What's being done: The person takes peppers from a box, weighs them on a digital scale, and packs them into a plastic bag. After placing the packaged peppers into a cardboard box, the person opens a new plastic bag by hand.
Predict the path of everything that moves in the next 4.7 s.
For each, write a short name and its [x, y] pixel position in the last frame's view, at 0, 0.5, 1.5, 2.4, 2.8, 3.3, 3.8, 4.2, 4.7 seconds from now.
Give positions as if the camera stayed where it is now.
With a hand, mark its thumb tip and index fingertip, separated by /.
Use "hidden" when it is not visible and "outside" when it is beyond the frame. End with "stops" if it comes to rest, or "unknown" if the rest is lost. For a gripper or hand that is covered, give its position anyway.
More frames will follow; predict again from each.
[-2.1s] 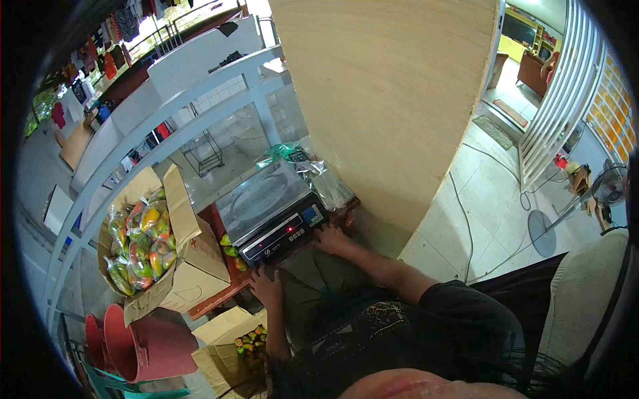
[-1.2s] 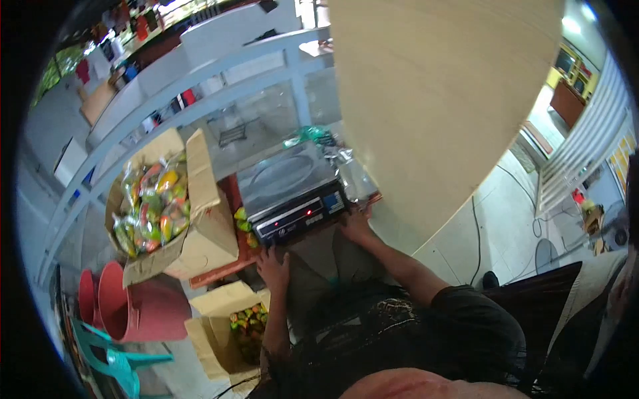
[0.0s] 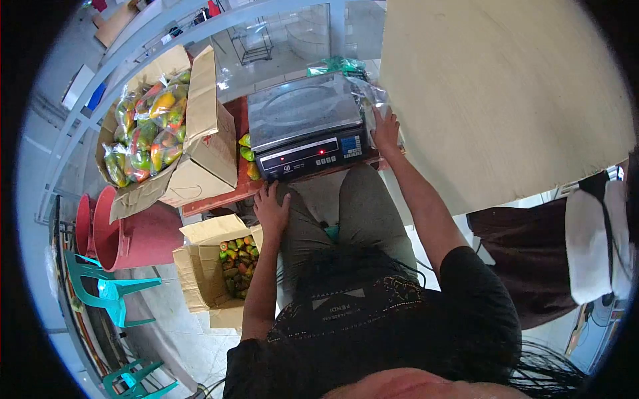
clear plastic bag: [374, 105] [372, 104] [316, 189] [320, 184] [301, 196] [321, 218] [316, 197] [315, 198] [302, 188]
left hand: [288, 196]/[275, 182] [287, 197]/[274, 182] [310, 218]/[322, 212] [282, 195]/[291, 190] [288, 203]/[295, 195] [300, 216]/[314, 206] [274, 185]/[295, 175] [295, 190]/[308, 175] [285, 185]/[298, 178]
right hand: [377, 128]/[376, 105] [387, 85]/[383, 88] [320, 230]/[316, 219] [341, 223]/[343, 223] [381, 330]/[347, 342] [310, 186]/[302, 160] [327, 187]/[323, 175] [324, 173]/[326, 170] [310, 190]/[307, 176]

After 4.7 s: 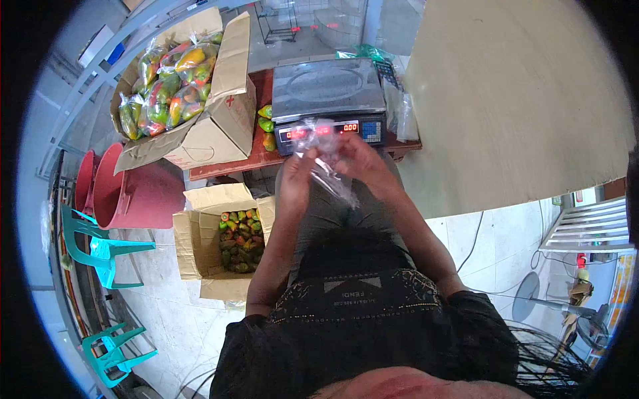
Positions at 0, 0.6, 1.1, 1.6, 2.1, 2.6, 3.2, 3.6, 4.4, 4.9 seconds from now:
clear plastic bag: [323, 160] [295, 174] [305, 179] [343, 170] [342, 179] [325, 158] [314, 176] [338, 180] [296, 197] [301, 193]
left hand: [310, 152]/[323, 148] [267, 153]/[282, 139] [235, 181]/[236, 166] [325, 161]/[330, 161] [314, 161]/[321, 160] [326, 152]/[325, 152] [279, 161]/[258, 149] [313, 158]/[313, 160] [341, 181]/[340, 179] [328, 183]/[329, 187]
right hand: [336, 159]/[333, 146] [316, 199]/[308, 190] [354, 166]/[358, 167] [362, 150]/[354, 144] [364, 150]/[364, 158] [340, 159]/[327, 155] [347, 164]/[350, 163] [355, 149]/[351, 149] [344, 174]/[350, 177] [340, 184]/[342, 184]

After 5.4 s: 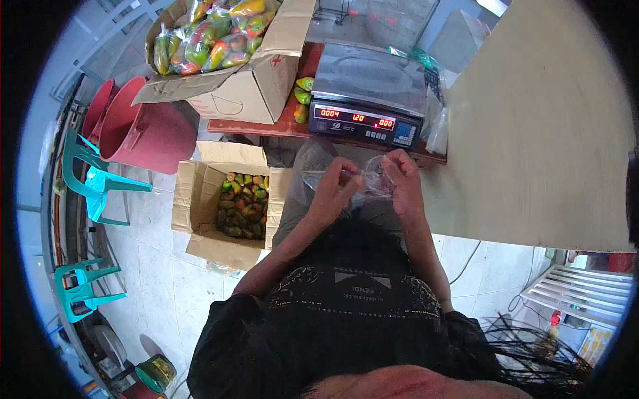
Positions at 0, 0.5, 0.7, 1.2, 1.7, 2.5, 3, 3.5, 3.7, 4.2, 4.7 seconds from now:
clear plastic bag: [354, 178] [351, 178] [358, 176] [352, 171] [356, 164] [363, 170] [370, 175] [359, 168] [362, 162] [359, 163] [380, 156]
left hand: [360, 177]/[353, 175] [333, 163]/[341, 166] [336, 171]/[340, 174] [322, 159]/[330, 159] [330, 157]/[338, 159] [353, 173]/[356, 165] [357, 191]/[354, 184] [337, 170]/[325, 170] [346, 169]/[338, 156] [323, 129]/[330, 138] [376, 178]/[381, 156]
right hand: [387, 163]/[385, 163] [370, 178]/[376, 168] [377, 164]/[380, 157] [371, 170]/[375, 158] [372, 173]/[374, 166] [383, 173]/[384, 159] [390, 174]/[390, 155] [387, 168]/[388, 149] [390, 165]/[391, 146] [389, 174]/[389, 156] [395, 165]/[401, 151]

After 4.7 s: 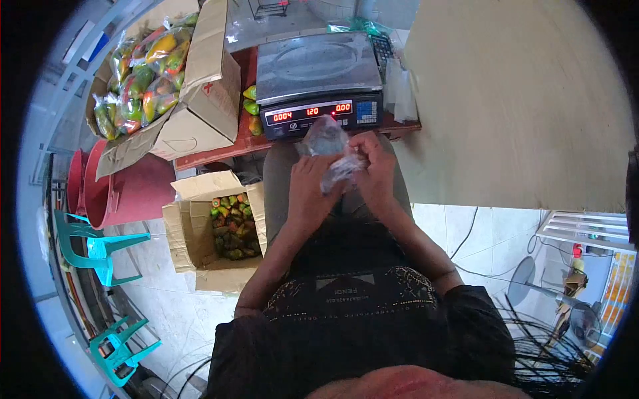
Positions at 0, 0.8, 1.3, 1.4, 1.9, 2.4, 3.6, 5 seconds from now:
clear plastic bag: [333, 155] [319, 155] [317, 157] [310, 156] [318, 154] [346, 162] [351, 159] [357, 159]
left hand: [337, 180]/[334, 155] [305, 162]/[303, 152] [296, 174]/[295, 163] [300, 175]/[298, 166] [304, 176]/[295, 159] [242, 210]/[240, 210] [253, 230]/[249, 228] [226, 233]/[222, 233]
right hand: [353, 159]/[355, 143] [353, 162]/[354, 147] [342, 150]/[343, 135] [342, 140]/[342, 129] [347, 140]/[344, 130] [368, 152]/[367, 144] [358, 152]/[357, 142] [358, 150]/[364, 142]

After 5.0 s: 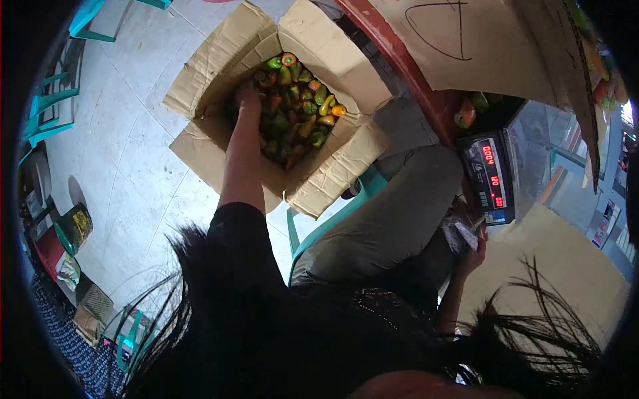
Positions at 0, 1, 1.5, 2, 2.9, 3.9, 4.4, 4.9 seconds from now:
clear plastic bag: [460, 233] [458, 233] [464, 235] [470, 230] [497, 246] [461, 249] stops
pair of green peppers: hidden hidden hidden [293, 140] [456, 281] [527, 171] [533, 172] [533, 172]
left hand: [258, 97]/[253, 90] [286, 130]/[283, 124] [278, 141]/[275, 136] [292, 120]/[305, 118] [488, 280]/[472, 268] [543, 171]/[536, 154] [540, 162]/[548, 155] [319, 131]/[319, 122]
right hand: [473, 238]/[476, 232] [473, 239]/[475, 236] [477, 239]/[479, 232] [492, 236]/[496, 224] [498, 256]/[506, 247] [465, 259]/[469, 254] stops

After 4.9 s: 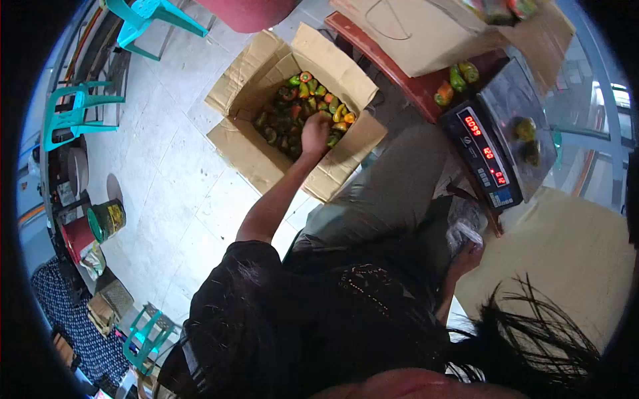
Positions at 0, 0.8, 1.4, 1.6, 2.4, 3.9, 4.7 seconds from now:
left hand: [325, 124]/[325, 118] [300, 115]/[292, 107] [314, 119]/[307, 108] [314, 128]/[310, 122] [314, 162]/[317, 157] [285, 135]/[283, 129] [317, 134]/[306, 135]

